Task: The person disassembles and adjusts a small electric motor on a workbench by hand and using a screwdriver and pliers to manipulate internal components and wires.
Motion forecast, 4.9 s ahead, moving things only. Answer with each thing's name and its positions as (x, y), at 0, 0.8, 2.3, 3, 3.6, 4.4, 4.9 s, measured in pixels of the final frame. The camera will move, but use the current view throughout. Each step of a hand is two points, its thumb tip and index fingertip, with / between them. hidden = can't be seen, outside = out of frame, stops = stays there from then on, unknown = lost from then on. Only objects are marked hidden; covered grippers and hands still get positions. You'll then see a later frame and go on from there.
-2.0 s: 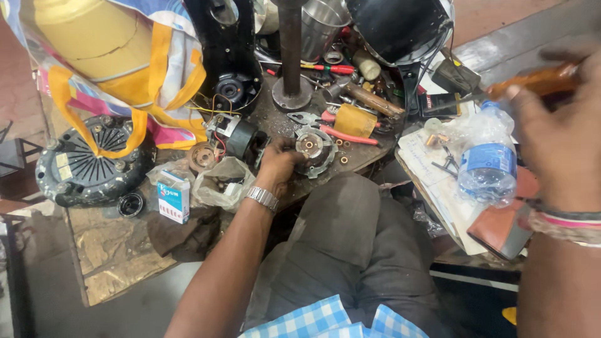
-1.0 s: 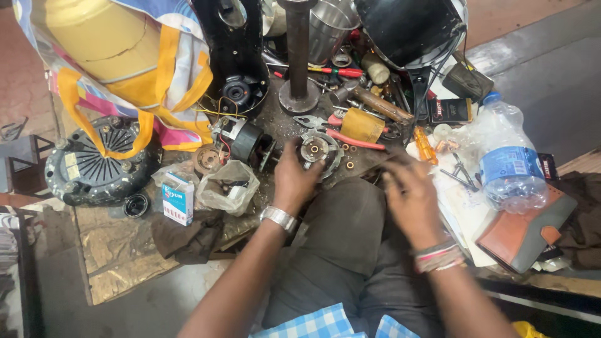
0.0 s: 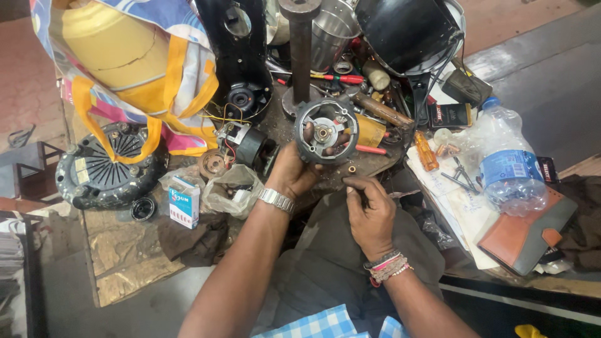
orange-handled screwdriver: (424, 148) (424, 148) (424, 148) (424, 148) (424, 148) (426, 134) (439, 95)
round metal motor end bracket: (326, 132) (321, 133) (320, 153) (317, 155) (316, 158) stops
left hand: (306, 122)/(332, 123) (300, 122)/(326, 121) (323, 148)/(308, 131) (308, 161)/(297, 157) (311, 153)/(314, 153) (317, 161)/(308, 162) (319, 160)/(308, 159)
right hand: (352, 188)/(348, 180) (350, 188)/(348, 181) (349, 191)/(347, 182) (349, 190)/(347, 182) (347, 190)/(343, 182) (422, 146)/(434, 128) (444, 97)/(491, 46)

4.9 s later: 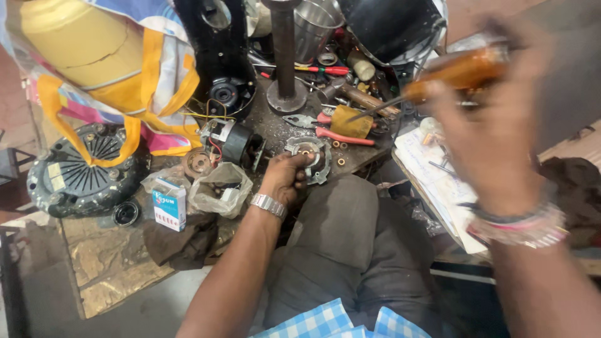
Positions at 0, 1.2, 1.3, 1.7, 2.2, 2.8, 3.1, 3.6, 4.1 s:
orange-handled screwdriver: (434, 84) (349, 96) (355, 87) (328, 101) (321, 98) (324, 90) (327, 87) (337, 98) (326, 111)
right hand: (436, 87)/(483, 34) (345, 99)/(354, 54) (353, 87)/(361, 40) (343, 105)/(317, 86) (317, 104)/(301, 58) (318, 96)/(309, 45) (316, 95)/(325, 42) (340, 102)/(340, 67) (327, 98)/(349, 76)

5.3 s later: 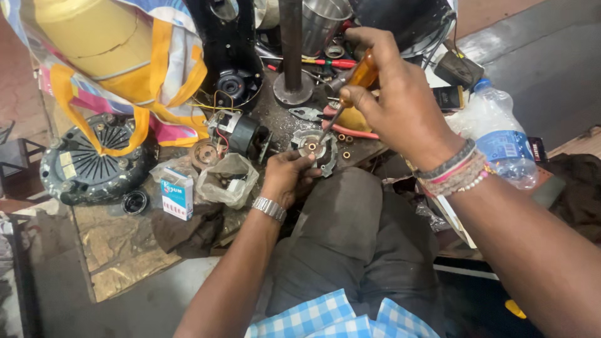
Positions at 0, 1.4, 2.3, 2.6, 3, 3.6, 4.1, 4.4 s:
orange-handled screwdriver: (356, 84) (309, 107) (322, 105) (313, 104) (323, 97) (332, 91) (328, 94) (313, 103)
left hand: (310, 157)/(309, 155) (313, 160)/(313, 156) (315, 163)/(316, 159) (315, 156)/(315, 151) (315, 160)/(314, 157) (306, 154)/(300, 145) stops
right hand: (343, 92)/(354, 36) (308, 121)/(287, 83) (320, 114)/(304, 73) (321, 113)/(278, 79) (332, 103)/(310, 59) (331, 94)/(323, 52) (321, 99)/(316, 56) (318, 104)/(293, 78)

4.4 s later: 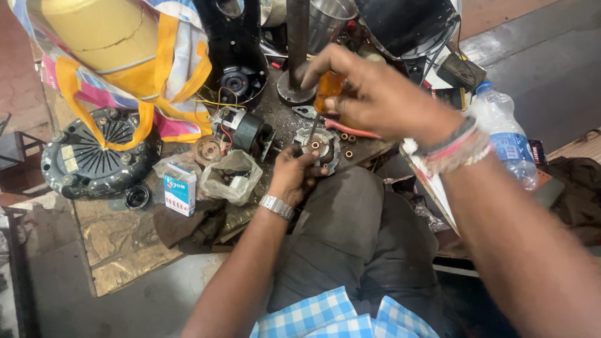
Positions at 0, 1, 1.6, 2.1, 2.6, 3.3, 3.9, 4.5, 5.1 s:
orange-handled screwdriver: (325, 99) (327, 82) (339, 76) (530, 90) (413, 130) (421, 130) stops
red-handled pliers: (331, 119) (331, 119) (331, 119) (331, 119) (331, 119) (331, 119) (331, 119) (332, 119) (343, 114)
curled yellow sandpaper piece: (359, 115) (359, 115) (359, 115) (359, 115) (359, 115) (359, 115) (361, 113) (332, 62) (332, 62)
left hand: (314, 153)/(306, 146) (313, 156)/(309, 148) (314, 154)/(308, 148) (314, 154)/(308, 148) (314, 154)/(308, 148) (315, 155)/(309, 147) (317, 154)/(308, 147) (316, 155)/(308, 148) (328, 158)/(302, 133)
right hand: (329, 100)/(306, 73) (312, 96)/(312, 44) (333, 85)/(335, 40) (539, 89)/(568, 70) (421, 161)/(411, 140) (486, 143)/(499, 113) (372, 127)/(385, 114) (367, 142)/(362, 127) (371, 115)/(364, 129)

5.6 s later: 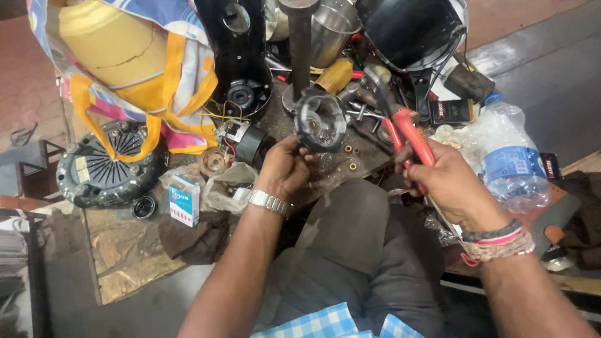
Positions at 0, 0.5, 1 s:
red-handled pliers: (398, 122) (366, 128) (362, 128)
right hand: (404, 168)/(395, 155) (401, 147)/(390, 127) (398, 146)/(385, 126)

